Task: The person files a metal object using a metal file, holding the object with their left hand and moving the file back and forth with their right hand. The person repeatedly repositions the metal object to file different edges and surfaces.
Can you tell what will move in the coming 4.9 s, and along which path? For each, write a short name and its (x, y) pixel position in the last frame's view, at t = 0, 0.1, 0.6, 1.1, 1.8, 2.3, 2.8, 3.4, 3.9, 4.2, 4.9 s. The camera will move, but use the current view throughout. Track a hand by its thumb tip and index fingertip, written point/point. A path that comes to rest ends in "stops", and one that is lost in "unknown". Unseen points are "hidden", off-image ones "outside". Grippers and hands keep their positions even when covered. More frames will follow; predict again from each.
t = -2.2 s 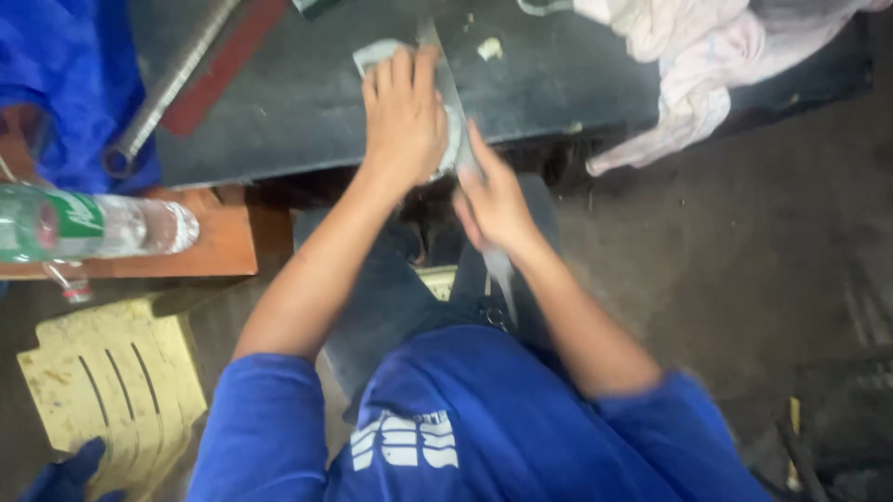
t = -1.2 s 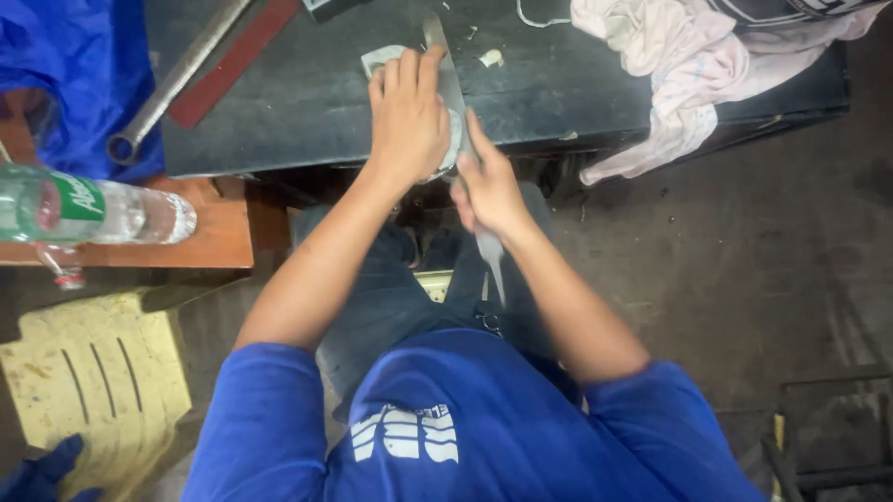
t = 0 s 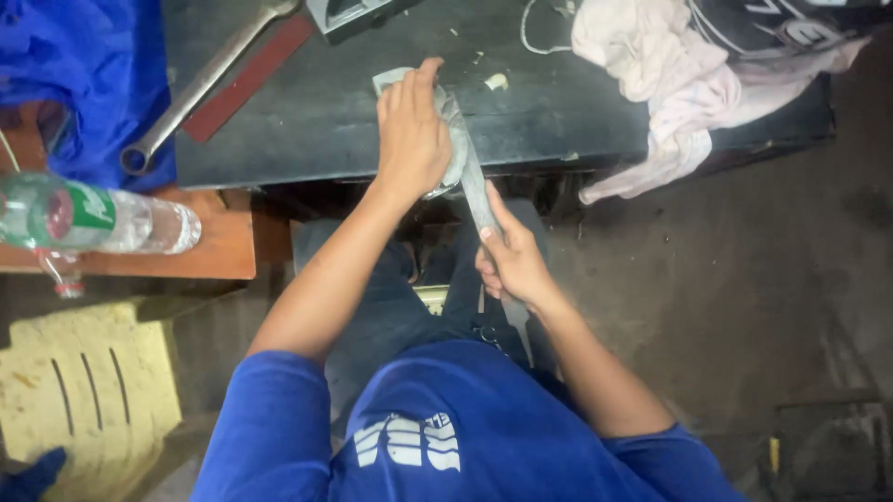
long flat metal file: (486, 223) (482, 200) (478, 173) (486, 197) (468, 200) (471, 193) (490, 193) (495, 191) (570, 244) (572, 240) (562, 239)
left hand: (429, 129)/(441, 63) (426, 118)/(425, 55) (420, 125)/(431, 54) (426, 124)/(431, 56) (418, 118)/(421, 57) (425, 112)/(422, 55) (424, 120)/(427, 56) (415, 116)/(424, 57) (467, 160)/(439, 117) (419, 174)/(403, 125) (430, 176)/(414, 141)
right hand: (480, 228)/(492, 182) (475, 200)/(485, 155) (473, 171)/(473, 122) (482, 201)/(484, 149) (462, 200)/(475, 153) (465, 192)/(473, 140) (485, 197)/(480, 147) (490, 194)/(483, 144) (568, 260)/(583, 216) (567, 258)/(588, 217) (553, 253)/(582, 217)

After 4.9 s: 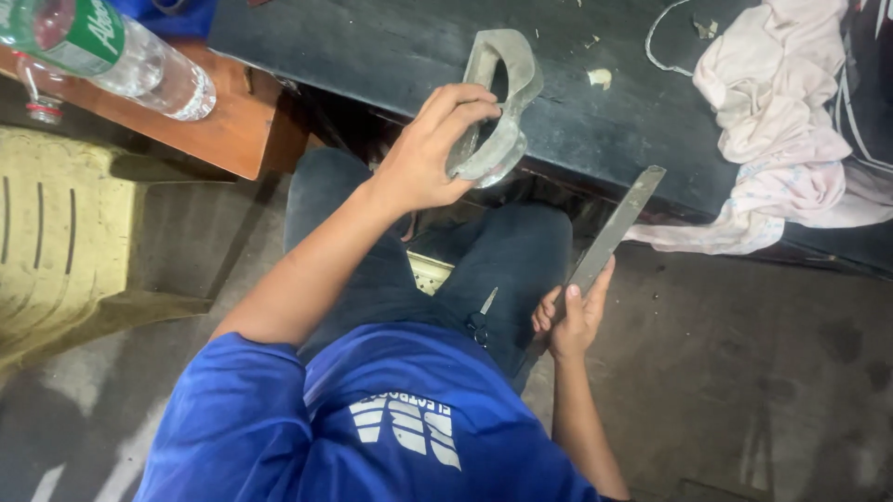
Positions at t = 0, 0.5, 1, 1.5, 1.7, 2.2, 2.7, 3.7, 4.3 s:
grey cast metal bracket: (497, 107) (487, 101) (485, 97) (430, 62) (422, 57) (448, 91) (466, 100) (460, 98) (476, 118)
long flat metal file: (586, 273) (587, 272) (587, 272) (586, 268) (584, 268) (583, 267) (585, 267) (585, 264) (513, 157)
left hand: (497, 159)/(497, 114) (496, 167)/(489, 106) (494, 164)/(480, 85) (374, 66)/(398, 32) (345, 69)/(374, 29) (435, 129)/(433, 73) (435, 146)/(451, 98) (440, 145)/(443, 99) (452, 178)/(463, 146)
right hand: (573, 284)/(614, 259) (572, 283)/(616, 260) (571, 282)/(615, 259) (569, 280)/(614, 259) (568, 279)/(614, 259) (566, 279)/(613, 260) (567, 278)/(613, 259) (565, 279)/(615, 260) (518, 190)/(527, 145)

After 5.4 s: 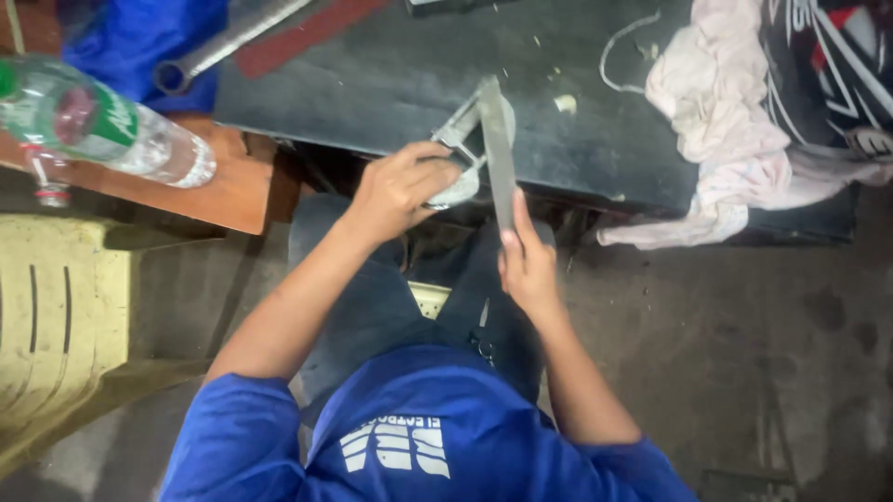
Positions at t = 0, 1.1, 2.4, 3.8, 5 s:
grey cast metal bracket: (469, 148) (468, 140) (470, 128) (455, 119) (445, 118)
long flat metal file: (507, 212) (496, 157) (523, 257) (528, 234) (496, 156)
left hand: (457, 204)/(453, 181) (461, 193)/(458, 160) (465, 182)/(458, 157) (448, 162)/(437, 124) (446, 149)/(431, 116)
right hand: (510, 233)/(515, 193) (499, 184)/(507, 142) (530, 278)/(530, 238) (529, 256)/(532, 228) (499, 194)/(494, 163)

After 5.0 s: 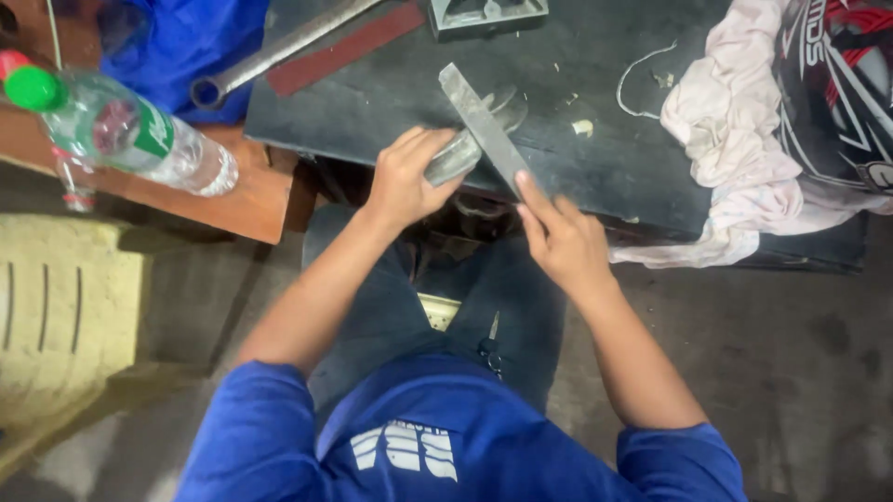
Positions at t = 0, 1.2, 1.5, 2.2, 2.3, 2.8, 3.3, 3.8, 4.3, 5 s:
grey cast metal bracket: (472, 138) (490, 155) (495, 155) (494, 152) (498, 152) (494, 154) (479, 158) stops
long flat metal file: (519, 176) (543, 211) (528, 209) (526, 165) (535, 192) (557, 232) (539, 252) (528, 217) (523, 167) (538, 183)
left hand: (471, 167)/(458, 136) (483, 203)/(487, 177) (484, 198)/(489, 176) (480, 200)/(487, 175) (475, 200)/(487, 172) (477, 207)/(484, 173) (484, 146)/(473, 109) (451, 147)/(472, 125) (443, 147)/(473, 127) (441, 148)/(478, 129)
right hand: (521, 212)/(517, 182) (535, 234)/(540, 198) (519, 243)/(523, 210) (523, 199)/(524, 161) (534, 229)/(535, 192) (554, 256)/(556, 220) (540, 276)/(544, 249) (526, 248)/(533, 217) (523, 206)/(529, 168) (534, 218)/(540, 184)

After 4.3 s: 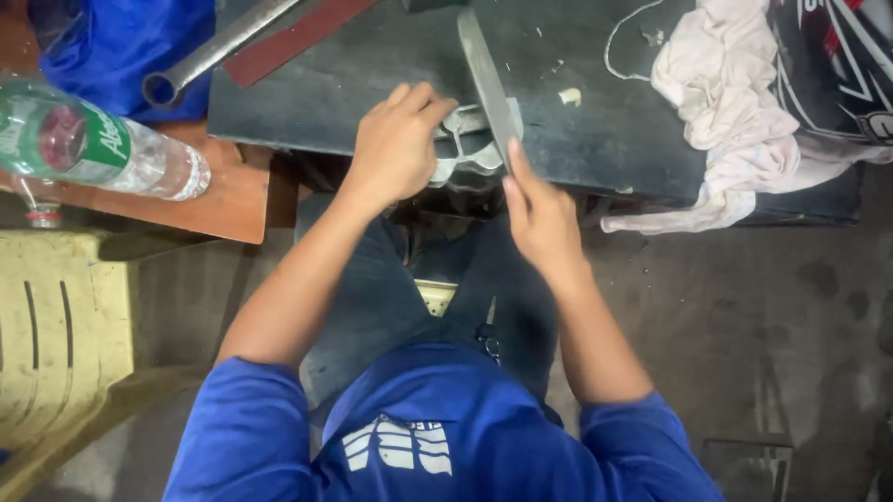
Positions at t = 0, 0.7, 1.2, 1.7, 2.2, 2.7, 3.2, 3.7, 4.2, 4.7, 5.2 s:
grey cast metal bracket: (458, 141) (455, 141) (466, 137) (465, 133) (466, 135) (465, 133) (462, 105) (473, 110) (474, 115) (473, 114) (466, 127)
long flat metal file: (508, 145) (525, 161) (532, 153) (527, 204) (523, 146) (497, 206) (506, 181) (530, 207) (528, 165) (539, 150) (532, 210)
left hand: (421, 130)/(452, 106) (419, 131)/(457, 107) (421, 109)/(479, 98) (421, 109)/(475, 99) (422, 111)/(477, 98) (421, 112)/(456, 99) (416, 92)/(458, 63) (427, 87)/(483, 73) (430, 89)/(487, 78) (429, 82)/(492, 81) (435, 82)/(488, 98)
right hand: (511, 186)/(514, 145) (523, 199)/(527, 161) (526, 192)/(536, 152) (520, 237)/(530, 200) (514, 188)/(527, 152) (492, 242)/(501, 207) (503, 214)/(510, 180) (524, 237)/(535, 202) (522, 205)/(533, 165) (528, 185)/(545, 146) (524, 242)/(537, 205)

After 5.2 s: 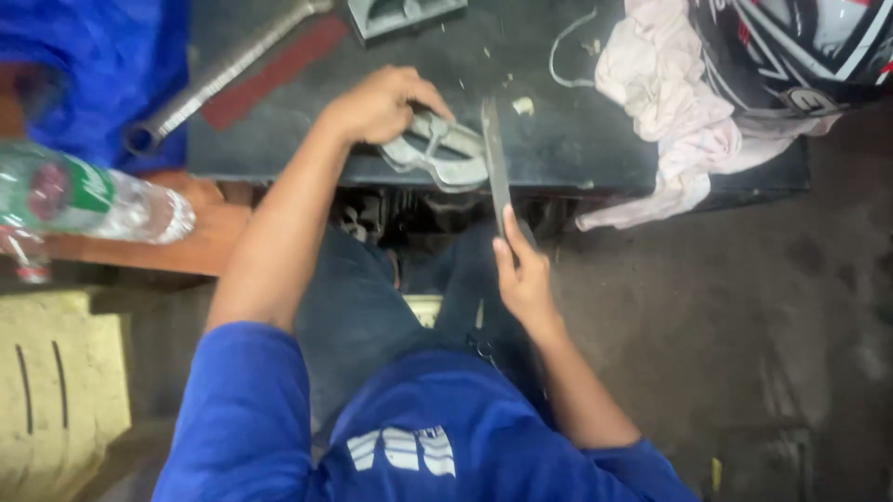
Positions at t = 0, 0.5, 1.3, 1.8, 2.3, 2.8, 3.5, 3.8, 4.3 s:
long flat metal file: (504, 215) (533, 226) (496, 175) (508, 207) (501, 169) (490, 210) (503, 171) (504, 194) (505, 163)
left hand: (399, 108)/(449, 117) (434, 125)/(436, 120) (432, 127)/(447, 127) (432, 127)/(460, 127) (434, 117)/(454, 119) (424, 107)/(446, 60) stops
right hand: (500, 246)/(508, 210) (536, 251)/(542, 224) (496, 211)/(499, 178) (507, 235)/(510, 208) (500, 204)/(503, 168) (491, 245)/(493, 212) (505, 210)/(505, 174) (504, 229)/(507, 194) (503, 200)/(506, 162)

